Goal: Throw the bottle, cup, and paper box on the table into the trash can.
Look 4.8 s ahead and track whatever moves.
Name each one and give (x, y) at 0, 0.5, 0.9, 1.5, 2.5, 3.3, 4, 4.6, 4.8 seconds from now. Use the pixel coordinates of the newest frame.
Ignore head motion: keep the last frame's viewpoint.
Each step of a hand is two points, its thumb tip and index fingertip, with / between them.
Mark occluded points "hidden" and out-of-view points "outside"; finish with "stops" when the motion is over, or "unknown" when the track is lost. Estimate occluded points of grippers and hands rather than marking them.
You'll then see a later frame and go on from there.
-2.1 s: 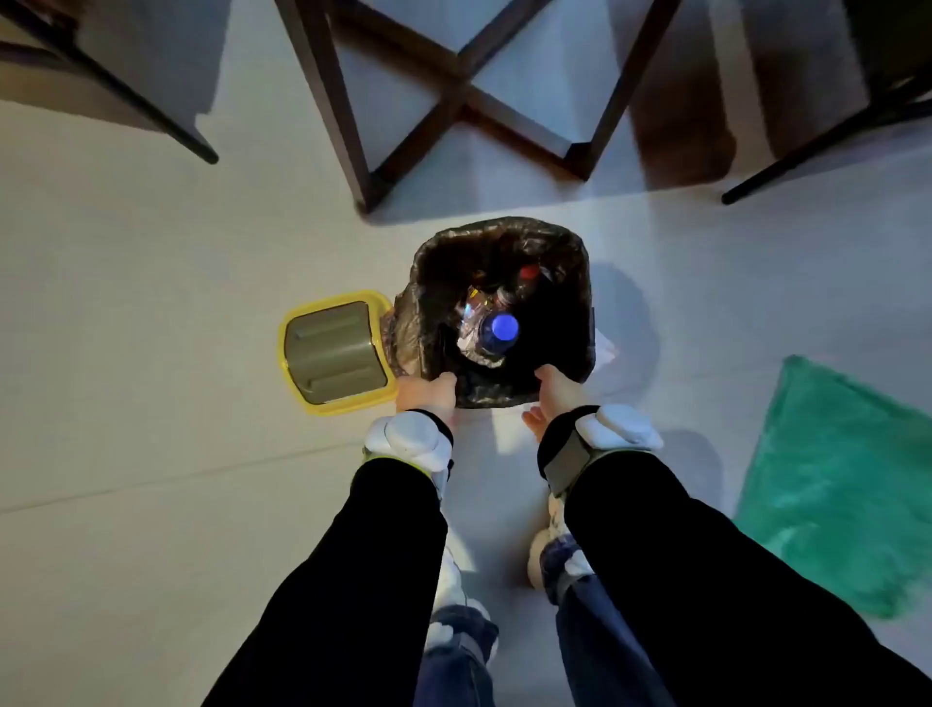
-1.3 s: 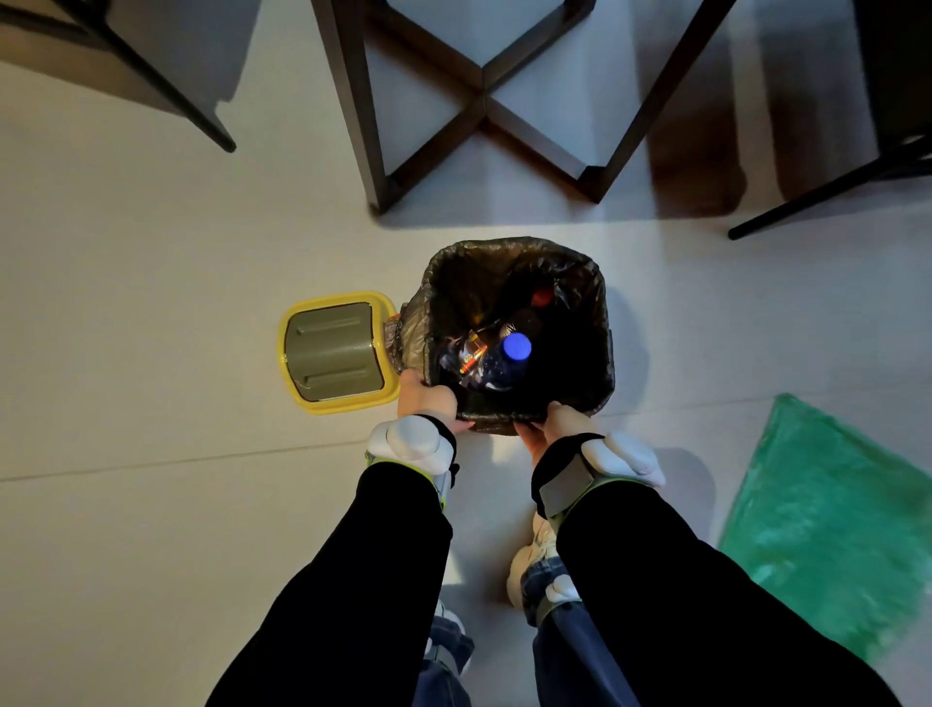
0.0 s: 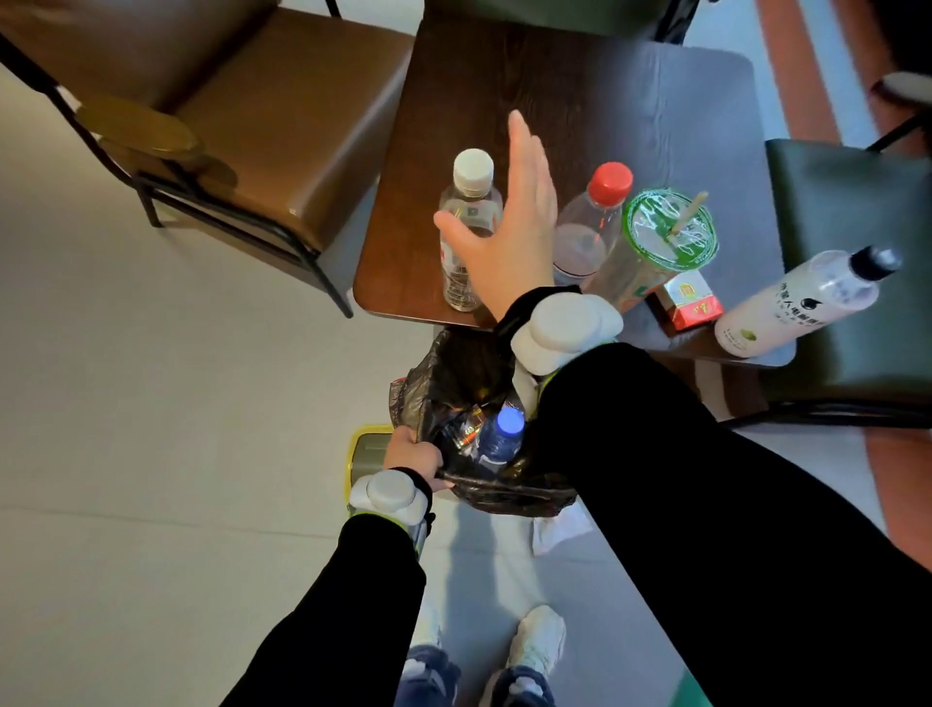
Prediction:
yellow trash can: (495, 426) (471, 430) (515, 429) (535, 454) (570, 450) (576, 454) (590, 448) (559, 450) (563, 447)
black drawstring garbage bag: (481, 423) (458, 422) (510, 424) (533, 448) (563, 443) (570, 447) (585, 443) (550, 445) (554, 442)
clear bottle with white cap: (467, 233) (493, 375) (516, 471) stops
plastic cup with green lid and straw: (648, 255) (648, 255) (648, 255) (648, 255) (648, 255) (664, 334) (573, 449) (596, 462) (596, 462)
clear water bottle with red cap: (585, 233) (585, 233) (585, 233) (585, 233) (585, 233) (585, 233) (585, 233) (585, 233) (569, 246)
left hand: (431, 468)/(428, 441) (427, 454)/(424, 429) (436, 464)/(429, 437) (444, 490)/(441, 463) (476, 483)/(476, 456) (495, 487)/(495, 462) stops
right hand: (444, 209)/(514, 123) (502, 336)/(527, 320) (518, 461)/(537, 462) (528, 470)/(521, 437) (587, 406)/(597, 394) (674, 336)/(721, 332) (572, 481)/(588, 456) (584, 214)/(671, 165) (565, 203)/(610, 158)

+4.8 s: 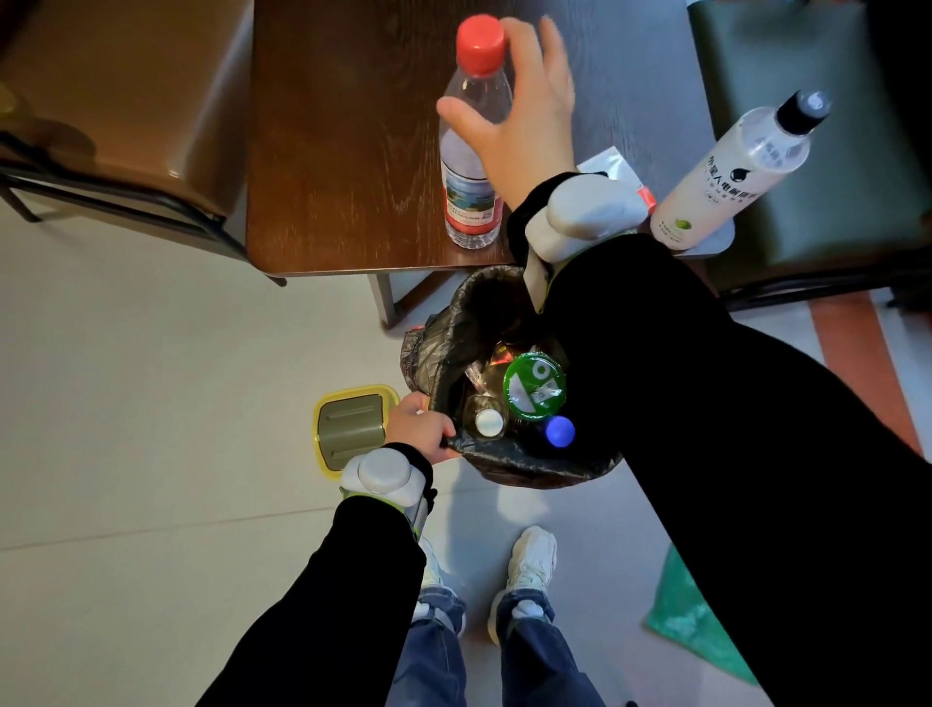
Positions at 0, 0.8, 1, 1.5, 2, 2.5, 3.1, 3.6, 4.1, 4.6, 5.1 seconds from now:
yellow trash can: (513, 379) (533, 390) (519, 393) (567, 394) (575, 369) (582, 365) (578, 371) (551, 367) (547, 378) (510, 414) (468, 416)
black drawstring garbage bag: (502, 376) (524, 384) (511, 390) (562, 391) (569, 364) (574, 359) (573, 366) (543, 363) (543, 375) (507, 411) (465, 415)
clear water bottle with red cap: (473, 153) (480, 388) (438, 443) stops
white bottle with black cap: (732, 175) (732, 175) (732, 175) (725, 177) (640, 247) (557, 315) (454, 414) stops
red and white paper box: (617, 175) (617, 175) (617, 175) (617, 175) (617, 175) (617, 175) (617, 175) (576, 182) (564, 336) (488, 406) (465, 445)
left hand: (449, 436)/(444, 406) (439, 453)/(439, 424) (444, 454)/(441, 422) (489, 446)/(479, 422) (512, 416)/(502, 395) (514, 404)/(510, 385) (508, 418)/(507, 395) (497, 417)/(494, 396) (487, 433)/(482, 414) (457, 479)/(448, 467) (429, 485)/(420, 466)
right hand: (447, 95)/(493, 27) (477, 399)/(488, 352) (593, 313)/(608, 292) (741, 115)/(839, 77) (730, 182)/(755, 164) (613, 307)/(611, 290) (597, 269)/(588, 254) (547, 214)/(543, 184) (549, 373)/(552, 341) (492, 432)/(478, 412) (523, 446)/(551, 448)

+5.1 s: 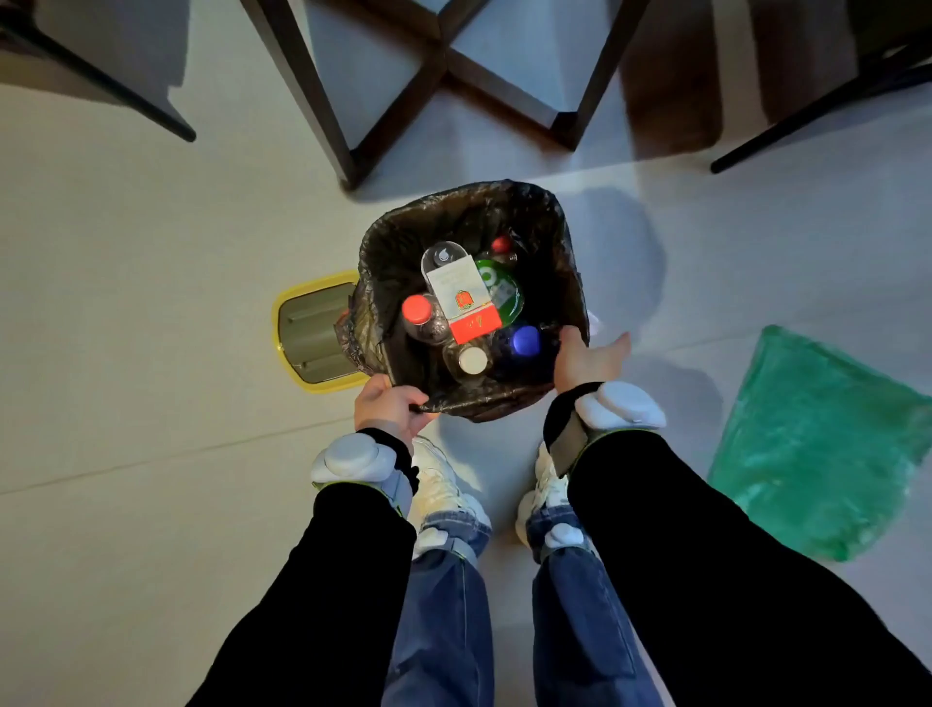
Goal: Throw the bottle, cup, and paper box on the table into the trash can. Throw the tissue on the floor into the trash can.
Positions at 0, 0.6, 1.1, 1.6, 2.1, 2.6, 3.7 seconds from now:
yellow trash can: (473, 299) (465, 286) (475, 335) (478, 347) stops
black drawstring garbage bag: (469, 297) (463, 285) (472, 334) stops
white tissue: (594, 324) (594, 324) (594, 324) (594, 324) (594, 324) (586, 328) (563, 418)
left hand: (426, 402)/(411, 377) (424, 380)/(408, 354) (433, 418)/(424, 401) (483, 452)/(493, 443) (590, 361)/(583, 347) (567, 339)/(558, 333) (527, 400)/(541, 354)
right hand: (560, 335)/(599, 333) (526, 354)/(531, 335) (531, 399)/(534, 386) (576, 370)/(558, 387) (614, 355)/(602, 344) (576, 316)/(573, 322) (566, 395)/(546, 366)

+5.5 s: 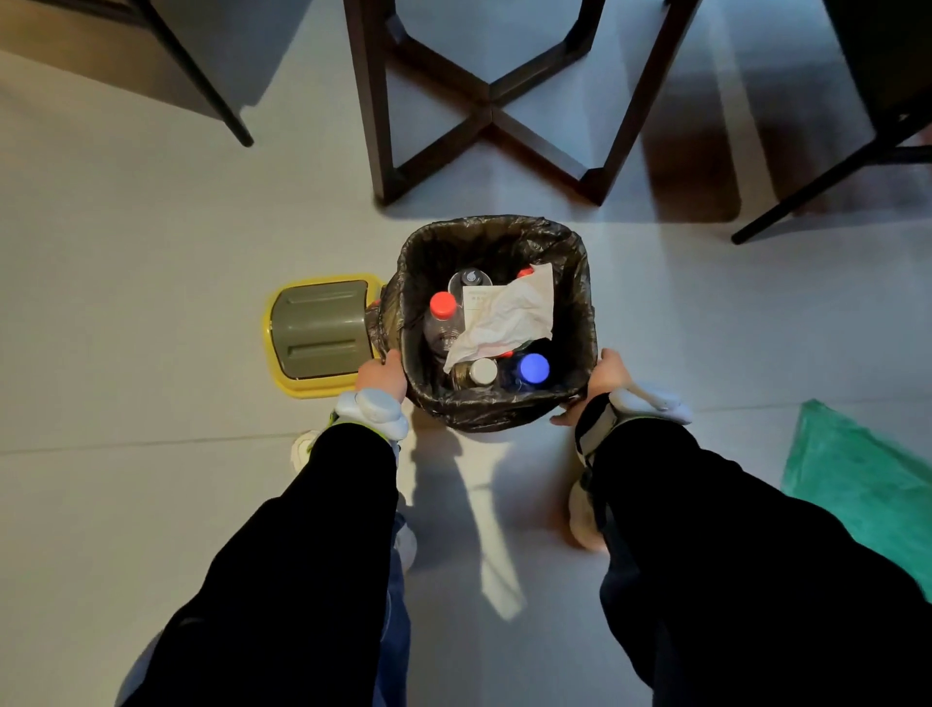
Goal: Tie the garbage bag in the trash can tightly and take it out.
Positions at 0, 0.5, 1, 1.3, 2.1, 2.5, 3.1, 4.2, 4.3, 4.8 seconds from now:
black drawstring garbage bag: (495, 321) (493, 313) (507, 304) (506, 303) (502, 302) (496, 304) (501, 306) (521, 319) (524, 321) (518, 305)
left hand: (393, 355)/(399, 377) (396, 354)/(398, 349) (427, 315)/(427, 301) (412, 315)/(407, 304) (435, 303)/(405, 259) (420, 262)/(403, 229) (441, 230)/(432, 276) (386, 341)/(373, 352) (411, 330)/(400, 360) (409, 189)/(435, 163)

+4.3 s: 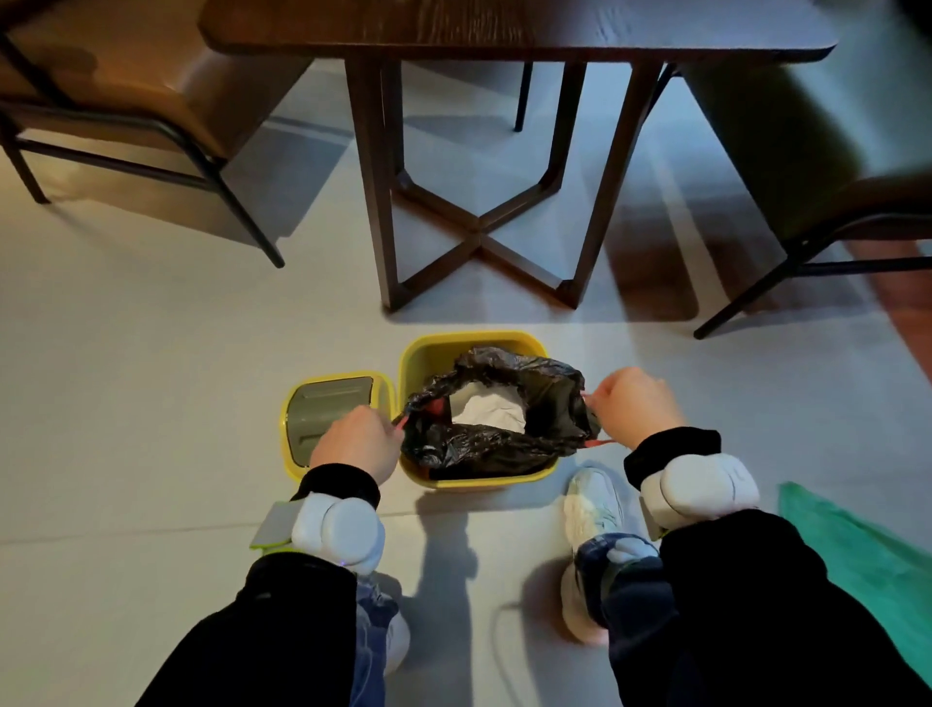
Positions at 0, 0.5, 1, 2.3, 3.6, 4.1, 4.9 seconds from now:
black drawstring garbage bag: (495, 414) (480, 403) (475, 407) (494, 410) (481, 415) stops
left hand: (402, 423)/(393, 448) (399, 326)/(417, 311) (433, 316)/(444, 271) (470, 341)/(495, 350) (470, 384)/(472, 371) (493, 412)/(504, 393) (483, 396)/(486, 392)
right hand: (593, 393)/(600, 410) (581, 300)/(565, 298) (544, 288)/(542, 245) (549, 278)/(556, 274) (532, 408)/(528, 422) (487, 364)/(469, 366) (476, 396)/(471, 401)

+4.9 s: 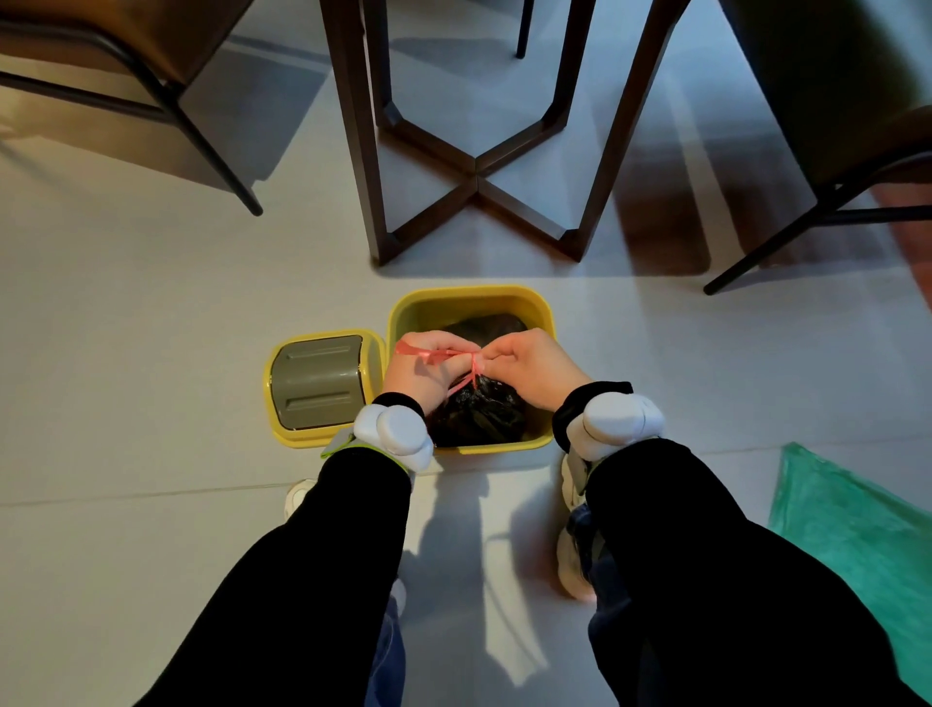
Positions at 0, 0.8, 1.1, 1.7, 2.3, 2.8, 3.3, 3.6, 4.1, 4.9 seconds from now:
black drawstring garbage bag: (479, 386) (475, 382) (476, 380) (476, 382) (479, 354) (564, 279) (753, 331) (720, 357) (696, 355) (663, 361)
left hand: (480, 359)/(483, 355) (434, 353)/(438, 371) (431, 356)/(436, 368) (429, 351)/(440, 361) (468, 330)/(465, 318) (536, 209)/(546, 239) (756, 261)/(762, 291) (703, 336)/(702, 347) (689, 357)/(691, 369) (686, 367)/(650, 325)
right hand: (472, 359)/(467, 365) (521, 350)/(524, 353) (527, 361)/(527, 363) (496, 354)/(483, 341) (513, 281)/(492, 254) (684, 58)/outside (899, 163)/(898, 93) (801, 282)/(786, 247) (775, 305)/(750, 277) (734, 343)/(702, 319)

